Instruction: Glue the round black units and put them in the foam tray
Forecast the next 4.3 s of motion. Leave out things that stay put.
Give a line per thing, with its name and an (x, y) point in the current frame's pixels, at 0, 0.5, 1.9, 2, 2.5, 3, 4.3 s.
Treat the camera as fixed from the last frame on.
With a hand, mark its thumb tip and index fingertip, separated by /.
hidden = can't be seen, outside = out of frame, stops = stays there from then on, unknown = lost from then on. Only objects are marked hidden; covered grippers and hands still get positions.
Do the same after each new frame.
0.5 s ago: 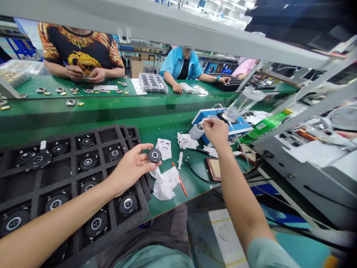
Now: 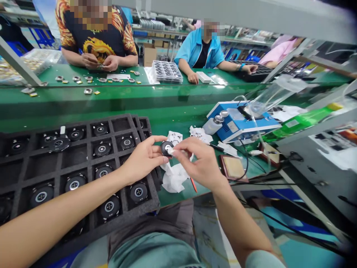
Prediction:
round black unit: (167, 148) (161, 152) (170, 155) (165, 152) (174, 155) (168, 158) (172, 152)
small folded white wipe: (170, 150) (161, 154) (170, 149) (162, 154) (173, 147) (163, 156) (176, 154)
left hand: (172, 161)/(169, 142) (173, 164)/(172, 147) (175, 167)/(173, 149) (176, 167)/(173, 149) (180, 167)/(174, 149) (177, 170)/(175, 152) (177, 165)/(171, 145)
right hand: (176, 151)/(173, 152) (170, 151)/(164, 154) (171, 147)/(167, 150) (168, 149)/(165, 151) (172, 145)/(170, 147) (169, 150)/(168, 152) (178, 152)/(175, 155)

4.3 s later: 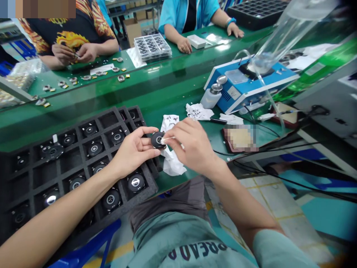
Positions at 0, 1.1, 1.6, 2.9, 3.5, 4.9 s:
small folded white wipe: (164, 141) (165, 136) (157, 139) (162, 141) (162, 138) (173, 142)
left hand: (165, 153)/(158, 133) (167, 152)/(155, 132) (167, 158)/(160, 139) (164, 159)/(160, 137) (164, 161)/(161, 141) (162, 161)/(159, 140)
right hand: (164, 139)/(164, 142) (169, 135)/(168, 140) (160, 137)/(158, 140) (165, 138)/(165, 141) (164, 135)/(164, 140) (172, 140)/(172, 144)

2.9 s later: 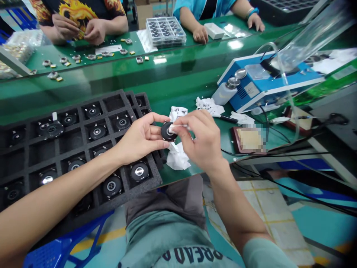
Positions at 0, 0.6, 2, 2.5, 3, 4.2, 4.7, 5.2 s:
round black unit: (169, 131) (169, 135) (167, 133) (168, 135) outside (40, 155) stops
round black unit: (51, 130) (51, 130) (51, 130) (51, 130) (51, 130) (58, 136) (51, 129) (18, 89)
small folded white wipe: (172, 129) (172, 126) (184, 131) (191, 132) hidden (213, 144) (228, 140) hidden
left hand: (172, 148)/(170, 125) (172, 150)/(170, 129) (170, 150)/(168, 128) (170, 153)/(168, 128) (23, 173)/outside (11, 124)/(13, 117) (56, 138)/(50, 124) (55, 108)/(29, 76)
right hand: (176, 125)/(176, 130) (175, 123)/(174, 128) (183, 129)/(183, 133) (189, 129)/(190, 130) unknown

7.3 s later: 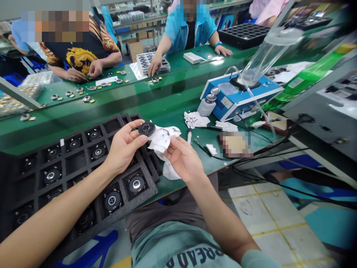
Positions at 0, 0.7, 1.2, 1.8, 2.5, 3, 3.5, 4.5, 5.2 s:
round black unit: (147, 129) (161, 148) (161, 147) (159, 150) (150, 144) (151, 147) (152, 144) (152, 149) (135, 129)
white wipe with black stains: (162, 138) (181, 134) (181, 137) (173, 141) (160, 142) (150, 141) (173, 131) (155, 141) (169, 121)
left hand: (150, 136)/(144, 122) (165, 162)/(160, 140) (164, 161)/(160, 141) (163, 162)/(159, 142) (158, 155)/(150, 140) (158, 158)/(151, 143) (158, 155)/(150, 138) (159, 158)/(157, 145) (141, 135)/(134, 126)
right hand: (173, 136)/(171, 136) (177, 145)/(177, 138) (176, 146)/(176, 140) (172, 152)/(166, 146) (164, 149)/(160, 142) (164, 139)/(161, 138) (181, 132)/(178, 126) (163, 143)/(158, 142) (175, 118)/(174, 123)

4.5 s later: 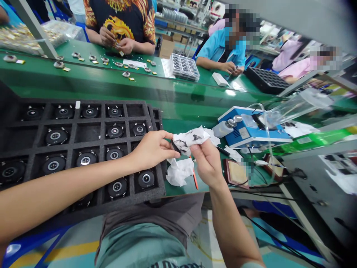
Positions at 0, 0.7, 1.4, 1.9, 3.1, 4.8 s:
round black unit: (175, 145) (167, 119) (169, 122) (170, 124) (168, 123) hidden
white wipe with black stains: (191, 139) (196, 125) (177, 137) (175, 143) (183, 138) (185, 138)
left hand: (180, 157)/(180, 144) (174, 127)/(165, 115) (176, 126)/(166, 117) (175, 127)/(167, 119) (173, 125)/(167, 119) unknown
right hand: (192, 145)/(185, 141) (201, 125)/(197, 128) (185, 132)/(187, 130) (184, 139)/(183, 142) (192, 134)/(192, 136) (195, 133)/(192, 134)

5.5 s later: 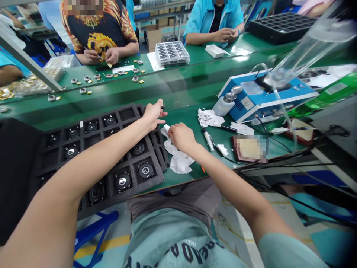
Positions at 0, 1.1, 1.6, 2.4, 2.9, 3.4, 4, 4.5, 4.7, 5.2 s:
round black unit: (162, 110) (176, 113) (175, 137) (165, 136) (165, 139) (159, 136) (164, 122) (167, 123) stops
small folded white wipe: (223, 150) (223, 150) (223, 150) (223, 150) (223, 150) (223, 150) (223, 150) (223, 150) (224, 146) (241, 111)
white wipe with black stains: (167, 133) (184, 130) (192, 123) (163, 132) (160, 135) (160, 135) (191, 117) (184, 123) stops
left hand: (165, 99)/(163, 105) (175, 104)/(175, 110) (177, 149)/(175, 130) (172, 146)/(166, 131) (174, 150)/(167, 137) (174, 149)/(169, 136) (169, 134)/(161, 117) (172, 135)/(164, 117) (174, 134)/(167, 118) (173, 135)/(164, 119)
right hand: (170, 134)/(170, 135) (188, 125)/(185, 125) (202, 131)/(198, 123) (178, 145)/(172, 143) (176, 144)/(169, 142) (178, 140)/(174, 140) (198, 114)/(193, 113) (245, 131)/(243, 130) (227, 145)/(226, 144) (245, 109)/(243, 111)

